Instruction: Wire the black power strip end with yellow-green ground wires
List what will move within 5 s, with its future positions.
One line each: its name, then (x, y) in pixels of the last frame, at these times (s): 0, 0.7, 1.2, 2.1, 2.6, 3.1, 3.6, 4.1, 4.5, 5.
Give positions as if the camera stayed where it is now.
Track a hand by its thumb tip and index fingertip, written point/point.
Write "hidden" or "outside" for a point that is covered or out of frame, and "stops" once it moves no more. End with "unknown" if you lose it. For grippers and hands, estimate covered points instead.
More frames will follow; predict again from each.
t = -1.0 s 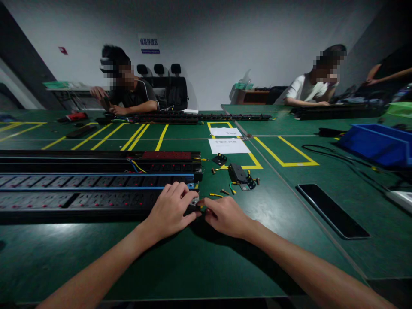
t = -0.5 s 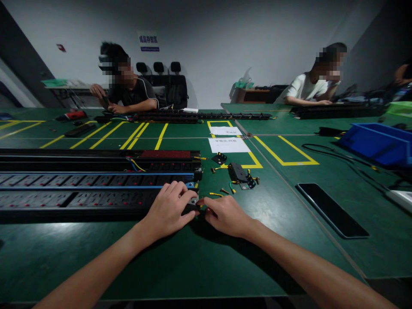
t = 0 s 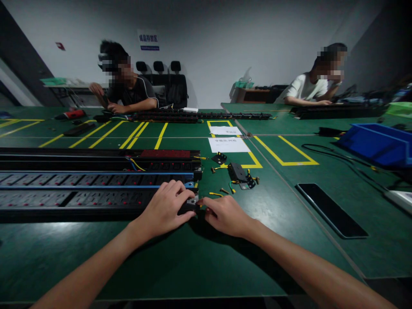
left hand: (193, 212)/(193, 199) (198, 217)/(193, 196) (198, 214)/(191, 194) (189, 211)/(186, 192) (196, 214)/(190, 191) (190, 214)/(187, 190) (185, 213)/(190, 194) (189, 212)/(185, 196) (183, 212)/(177, 195) (185, 221)/(176, 196)

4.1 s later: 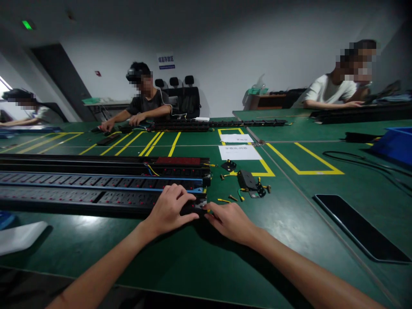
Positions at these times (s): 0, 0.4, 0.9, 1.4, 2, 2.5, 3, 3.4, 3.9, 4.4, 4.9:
left hand: (197, 215)/(194, 200) (192, 215)/(187, 199) (194, 223)/(186, 200) (192, 219)/(187, 217) (195, 215)/(188, 215) (196, 216)/(191, 218) (196, 217)/(190, 218) (195, 218)/(194, 219) stops

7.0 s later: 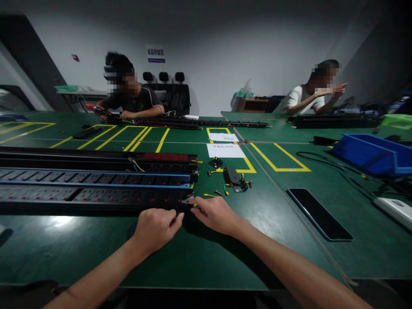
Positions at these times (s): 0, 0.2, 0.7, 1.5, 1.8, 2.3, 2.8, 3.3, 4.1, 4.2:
left hand: (180, 214)/(170, 224) (180, 216)/(172, 220) (178, 212)/(173, 219) (181, 215)/(171, 225) (178, 212)/(164, 221) (176, 211)/(166, 219) (175, 214)/(168, 223) (174, 220)/(166, 231) (177, 225)/(165, 232) (176, 226)/(165, 232)

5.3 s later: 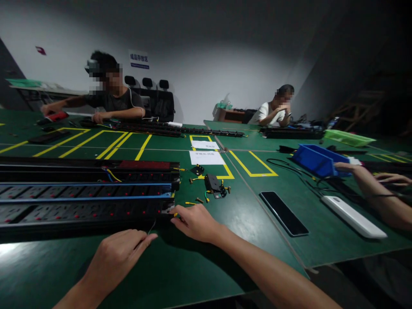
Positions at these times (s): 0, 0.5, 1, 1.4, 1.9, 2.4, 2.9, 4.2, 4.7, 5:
left hand: (151, 240)/(151, 240) (153, 238)/(145, 244) (152, 235)/(144, 240) (147, 232)/(140, 234) (148, 236)/(149, 234) (150, 235)/(149, 238) (151, 237)/(147, 242) (149, 237)/(149, 241) (147, 238)/(150, 238) (146, 236)/(152, 236)

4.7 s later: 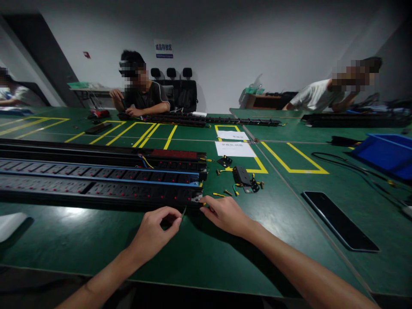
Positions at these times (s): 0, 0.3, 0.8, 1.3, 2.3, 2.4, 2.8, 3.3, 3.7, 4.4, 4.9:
left hand: (178, 220)/(181, 221) (178, 218)/(182, 218) (177, 218)/(182, 216) (180, 217)/(181, 216) (179, 214)/(180, 214) (178, 216)/(180, 213) (177, 215)/(178, 216) (177, 215)/(178, 214) (178, 215)/(180, 215) (181, 215)/(182, 214) (181, 214)/(183, 210)

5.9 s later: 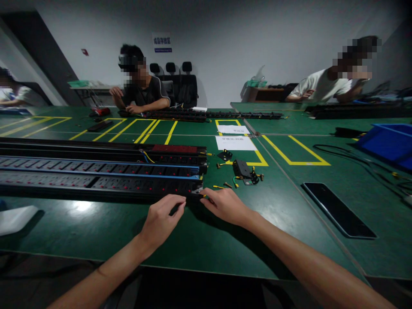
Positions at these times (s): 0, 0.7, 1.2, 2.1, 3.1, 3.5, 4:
left hand: (183, 204)/(187, 202) (184, 203)/(185, 204) (185, 203)/(184, 202) (180, 199)/(183, 196) (181, 199)/(184, 195) (181, 155)/(178, 167) (188, 164)/(188, 169)
right hand: (204, 201)/(201, 196) (203, 200)/(202, 196) (203, 201)/(202, 197) (204, 201)/(201, 196) (226, 180)/(223, 182) (219, 187)/(213, 185) (214, 193)/(204, 187)

